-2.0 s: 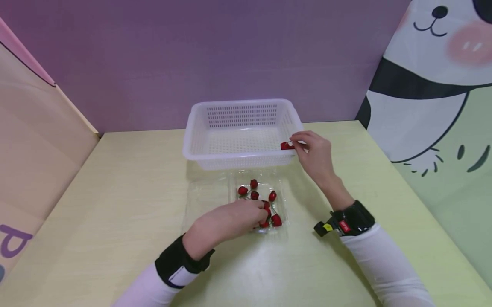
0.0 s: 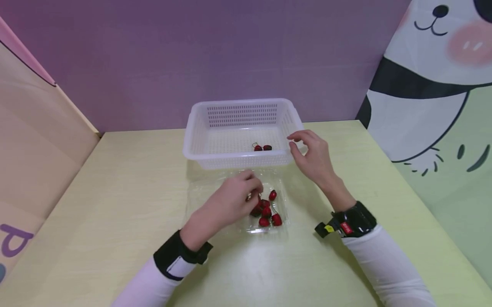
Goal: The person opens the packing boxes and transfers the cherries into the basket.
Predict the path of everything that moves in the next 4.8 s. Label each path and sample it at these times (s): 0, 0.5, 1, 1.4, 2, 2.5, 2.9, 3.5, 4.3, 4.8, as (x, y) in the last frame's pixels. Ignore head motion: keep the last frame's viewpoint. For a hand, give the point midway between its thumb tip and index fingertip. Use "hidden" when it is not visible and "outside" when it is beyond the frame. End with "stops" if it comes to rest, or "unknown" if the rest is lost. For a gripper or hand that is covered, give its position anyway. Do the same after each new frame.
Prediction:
pair of red cherries: (252, 197) (246, 186) (245, 185) (240, 178) (230, 166) (221, 156) (214, 148) (210, 143) (208, 144) (208, 148)
left hand: (260, 194) (253, 184) (249, 178) (240, 169) (228, 156) (216, 147) (208, 141) (203, 139) stops
right hand: (292, 141) (291, 140) (289, 142) (287, 144) (281, 151) (268, 175) (263, 193) (264, 200) (264, 207) (264, 208)

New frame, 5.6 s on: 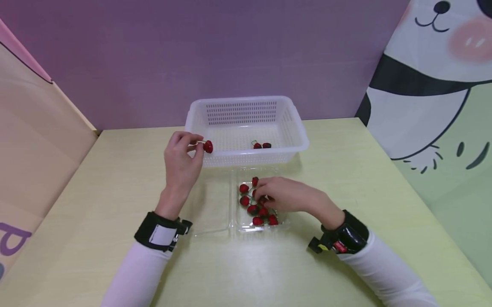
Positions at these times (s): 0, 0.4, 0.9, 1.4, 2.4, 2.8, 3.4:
pair of red cherries: (208, 147) (216, 159) stops
pair of red cherries: (264, 200) (264, 198) (265, 196) (265, 193) (262, 183) (263, 179) (268, 166)
left hand: (202, 141) (202, 142) (203, 144) (208, 145) (217, 148) (223, 152) (231, 162)
right hand: (262, 205) (261, 203) (260, 201) (260, 197) (259, 188) (260, 184) (265, 170)

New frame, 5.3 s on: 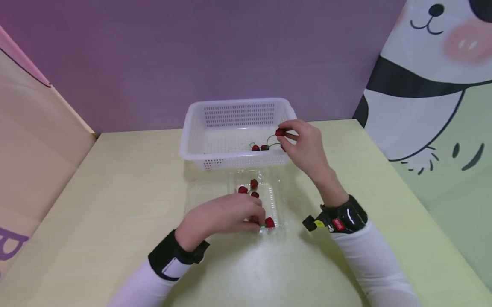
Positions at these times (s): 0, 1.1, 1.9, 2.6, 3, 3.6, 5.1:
pair of red cherries: (281, 137) (281, 139) (282, 140) (284, 140) (272, 150) stops
pair of red cherries: (264, 223) (267, 224) (265, 225) (262, 225) (261, 223) (258, 216) (234, 169)
left hand: (259, 230) (263, 233) (266, 221) (266, 218) (266, 214) (265, 206) (230, 161)
right hand: (279, 133) (282, 133) (282, 137) (284, 136) (284, 137) (284, 138) (273, 161)

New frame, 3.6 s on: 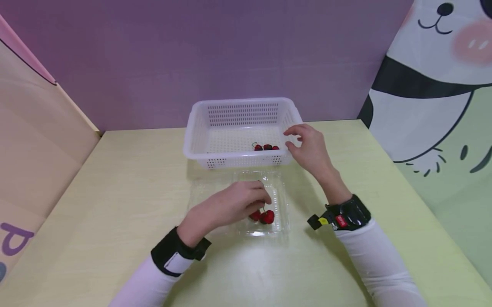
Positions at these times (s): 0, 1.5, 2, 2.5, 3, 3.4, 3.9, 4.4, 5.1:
pair of red cherries: (261, 217) (238, 169) (231, 156) (226, 149) (217, 145) (213, 146) (212, 149) (219, 151) (219, 151)
left hand: (268, 206) (234, 160) (225, 152) (220, 148) (213, 148) stops
right hand: (288, 138) (277, 161) (263, 187) (260, 200) (260, 203) (260, 206) (260, 204) (261, 204) (263, 201)

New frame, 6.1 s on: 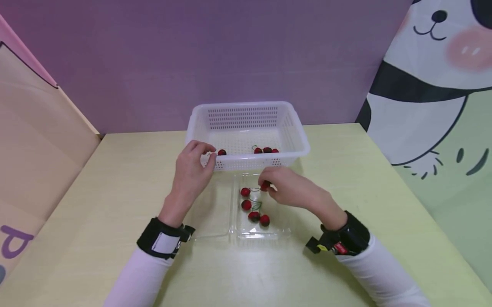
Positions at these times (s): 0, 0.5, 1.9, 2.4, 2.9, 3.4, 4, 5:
pair of red cherries: (265, 186) (261, 177) (287, 139) (291, 139) (293, 143) hidden hidden hidden
left hand: (215, 153) (217, 153) (241, 173) (259, 203) (267, 221) (267, 226) (267, 228) (263, 223)
right hand: (266, 189) (262, 180) (288, 140) (291, 141) (294, 143) (295, 143) (292, 146) (291, 147)

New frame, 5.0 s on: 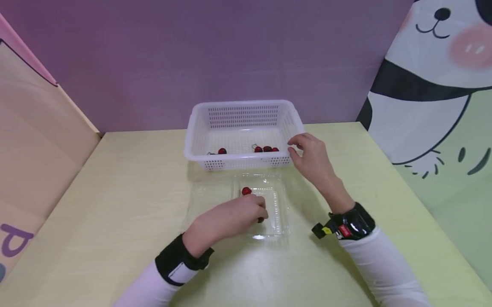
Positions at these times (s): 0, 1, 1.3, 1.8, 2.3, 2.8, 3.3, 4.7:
pair of red cherries: (260, 219) (257, 196) (253, 186) (251, 180) (248, 176) (240, 164) (235, 160) (218, 152)
pair of red cherries: (247, 192) (247, 192) (247, 192) (247, 192) (247, 192) (247, 192) (247, 198) (256, 208)
left hand: (263, 222) (259, 199) (256, 190) (253, 183) (250, 177) (242, 166) (238, 161) (223, 153)
right hand: (291, 146) (286, 148) (281, 152) (273, 164) (261, 190) (253, 208) (251, 211) (256, 213)

